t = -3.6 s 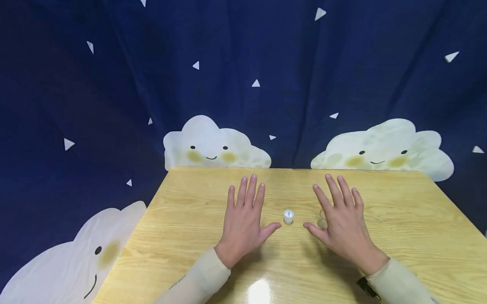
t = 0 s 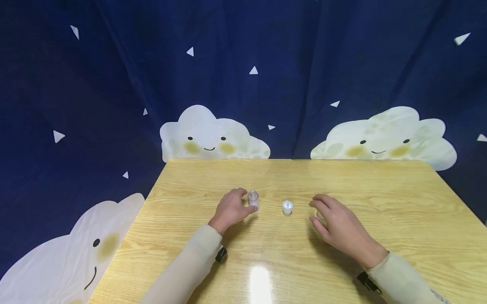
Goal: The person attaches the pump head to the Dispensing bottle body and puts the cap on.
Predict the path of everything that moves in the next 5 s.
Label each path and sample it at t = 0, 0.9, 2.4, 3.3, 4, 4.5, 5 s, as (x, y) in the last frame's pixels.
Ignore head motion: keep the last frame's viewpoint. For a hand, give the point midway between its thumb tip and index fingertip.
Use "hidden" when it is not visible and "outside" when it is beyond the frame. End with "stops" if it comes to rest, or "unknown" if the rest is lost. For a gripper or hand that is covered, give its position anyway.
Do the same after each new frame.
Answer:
clear bottle body: (253, 201) (253, 201) (248, 194) (239, 194) (241, 196) stops
right hand: (312, 211) (309, 214) (308, 221) (306, 221) stops

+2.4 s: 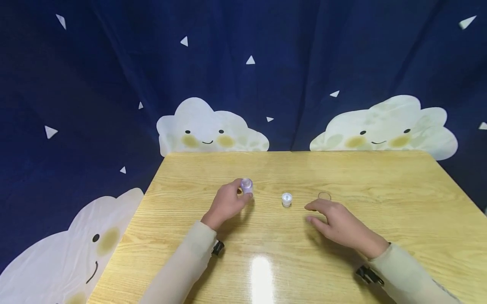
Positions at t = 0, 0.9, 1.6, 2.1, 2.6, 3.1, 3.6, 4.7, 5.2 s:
clear bottle body: (247, 187) (238, 187) (240, 189) (240, 189) (243, 190) (245, 192) (245, 194) (245, 197) (249, 197)
left hand: (252, 188) (245, 191) (246, 190) (244, 189) (246, 191) (248, 194) (248, 195) (248, 199) (252, 198)
right hand: (307, 213) (305, 212) (304, 214) (304, 214) (302, 213) (300, 202) (293, 200) (288, 200) (290, 196)

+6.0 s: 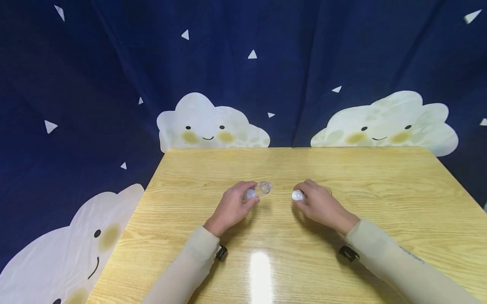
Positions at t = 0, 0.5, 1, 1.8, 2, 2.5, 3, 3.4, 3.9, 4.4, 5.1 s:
clear bottle body: (258, 191) (258, 192) (258, 193) (261, 194) (262, 194) (259, 195) (262, 194) (264, 194) (269, 195) (272, 197) (271, 200)
left hand: (260, 191) (261, 193) (261, 194) (264, 195) (264, 195) (262, 195) (263, 195) (265, 195) (270, 197) (275, 198) (274, 200)
right hand: (297, 196) (295, 195) (303, 195) (308, 191) (309, 194) (308, 194) (304, 191) (304, 188) (300, 191) stops

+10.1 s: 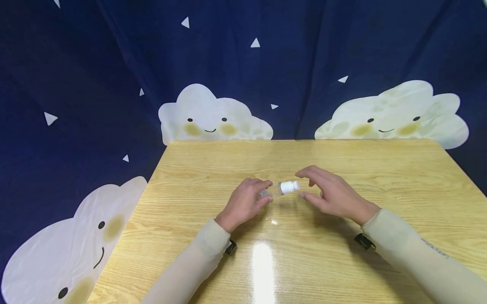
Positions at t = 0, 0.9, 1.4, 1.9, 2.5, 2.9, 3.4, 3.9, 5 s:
right hand: (300, 185) (300, 187) (299, 188) (299, 187) (303, 188) (296, 189) (295, 190) (300, 189) (322, 187)

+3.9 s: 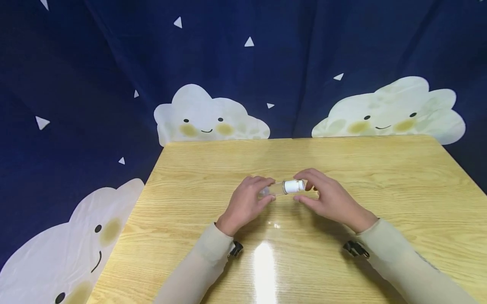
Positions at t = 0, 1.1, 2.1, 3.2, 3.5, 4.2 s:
transparent plastic cap: hidden (322, 188) (320, 188) (323, 173) stops
right hand: (297, 188) (320, 185) (323, 186) (324, 171) (323, 177) (321, 171)

